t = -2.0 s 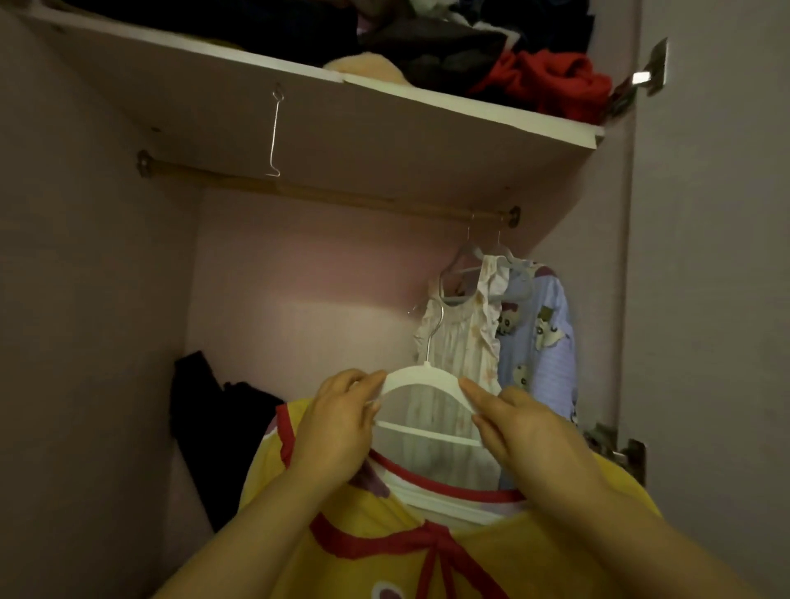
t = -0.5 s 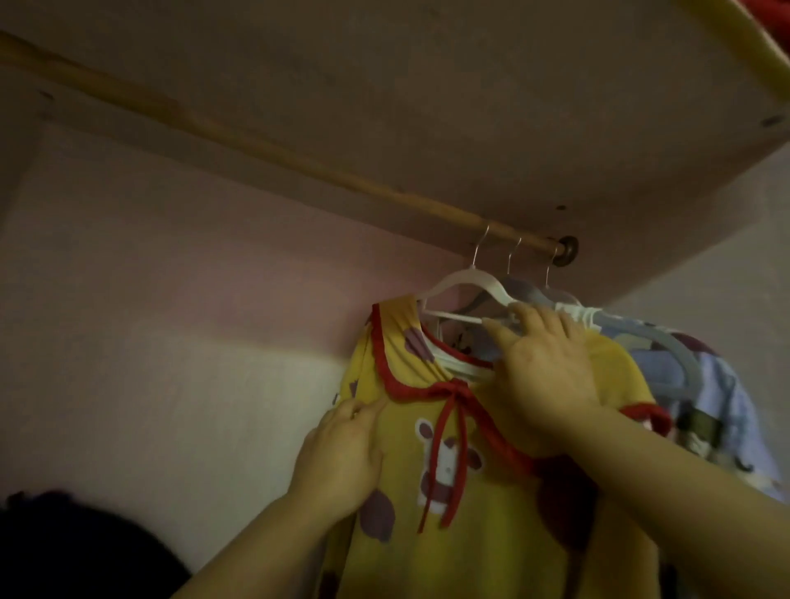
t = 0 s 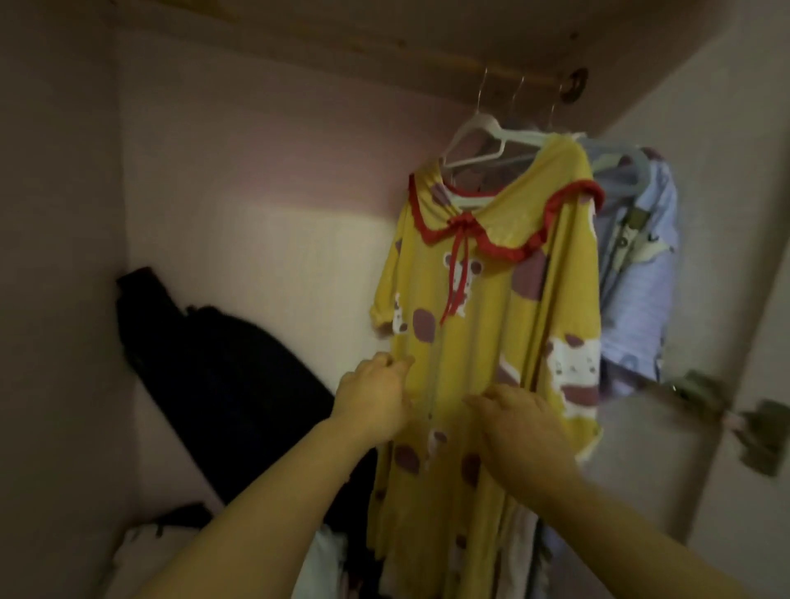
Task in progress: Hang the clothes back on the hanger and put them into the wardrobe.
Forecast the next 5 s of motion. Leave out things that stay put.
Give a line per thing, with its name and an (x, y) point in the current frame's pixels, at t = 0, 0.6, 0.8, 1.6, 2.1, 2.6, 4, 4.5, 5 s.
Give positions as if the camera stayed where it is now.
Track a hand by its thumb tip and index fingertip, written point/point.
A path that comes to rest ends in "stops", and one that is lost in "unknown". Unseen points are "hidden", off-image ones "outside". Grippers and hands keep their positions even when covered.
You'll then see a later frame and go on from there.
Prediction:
left hand: (412, 392)/(413, 347) outside unknown
right hand: (473, 423)/(456, 391) outside unknown

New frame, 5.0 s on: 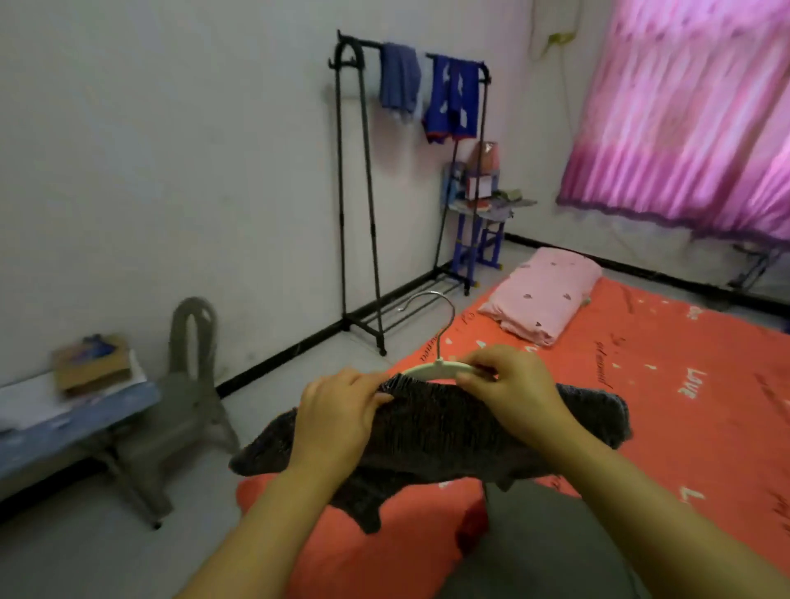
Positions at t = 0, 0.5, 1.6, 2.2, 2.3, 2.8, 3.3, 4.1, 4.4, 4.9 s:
dark grey speckled top: (438, 438) outside hidden hidden hidden hidden hidden hidden hidden hidden
right hand: (456, 376)/(452, 376) outside unknown

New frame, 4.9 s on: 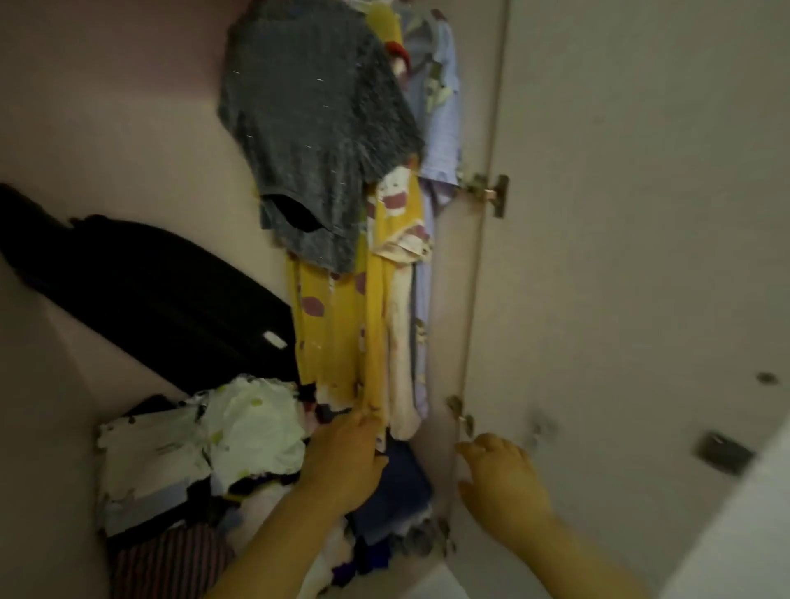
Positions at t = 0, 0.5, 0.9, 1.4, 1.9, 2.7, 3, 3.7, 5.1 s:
left hand: (392, 439)/(389, 416) outside unknown
right hand: (456, 470)/(449, 439) outside unknown

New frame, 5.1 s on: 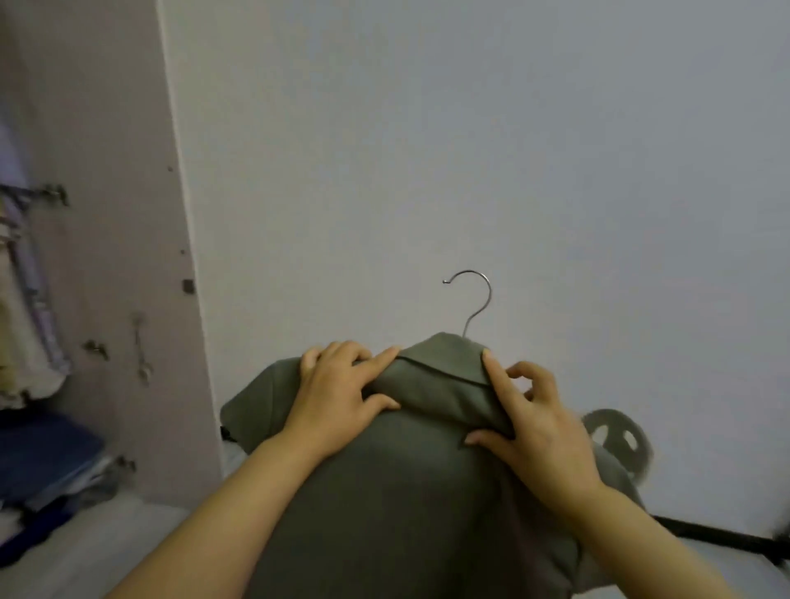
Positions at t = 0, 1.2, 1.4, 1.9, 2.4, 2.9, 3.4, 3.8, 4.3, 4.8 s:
olive green collared shirt: (420, 500) (42, 305) (0, 288) outside outside outside outside outside stops
left hand: (397, 393)/(395, 340) outside outside outside outside outside outside outside outside (110, 402)/(118, 386)
right hand: (462, 441)/(485, 354) (35, 240)/(30, 183) outside outside outside outside outside outside (3, 322)/outside (166, 410)/(188, 384)

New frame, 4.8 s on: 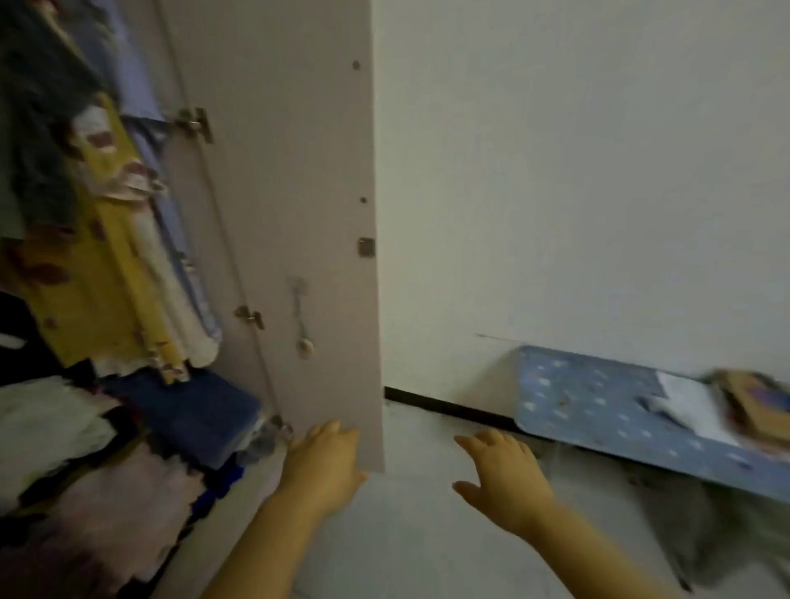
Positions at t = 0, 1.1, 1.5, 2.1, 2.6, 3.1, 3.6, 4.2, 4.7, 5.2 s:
red top: hidden hidden hidden hidden hidden hidden hidden hidden (742, 588) (364, 432)

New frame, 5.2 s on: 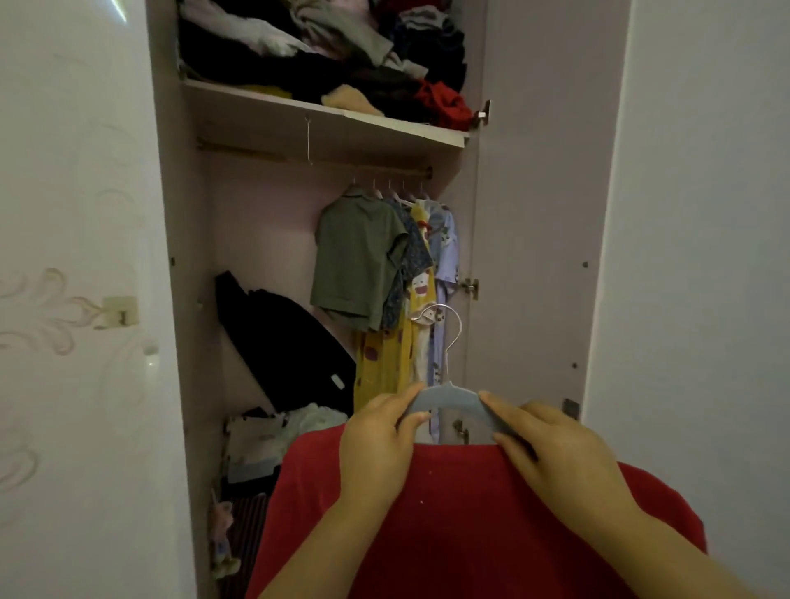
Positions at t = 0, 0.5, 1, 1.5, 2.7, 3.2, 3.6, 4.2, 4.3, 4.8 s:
red top: (457, 531) (409, 403) (382, 326) (362, 262) (343, 250) (344, 258) (344, 258) hidden hidden hidden
left hand: (421, 411)/(422, 379) (379, 320)/(377, 302) (354, 271)/(348, 249) (331, 231)/(330, 209) (312, 236)/(308, 217) (306, 282)/(297, 269) (299, 407)/(280, 398) outside unknown
right hand: (497, 450)/(481, 397) (421, 333)/(412, 308) (384, 260)/(377, 242) (358, 205)/(353, 192) (342, 197)/(337, 193) (324, 280)/(320, 268) (314, 391)/(303, 376) outside outside unknown

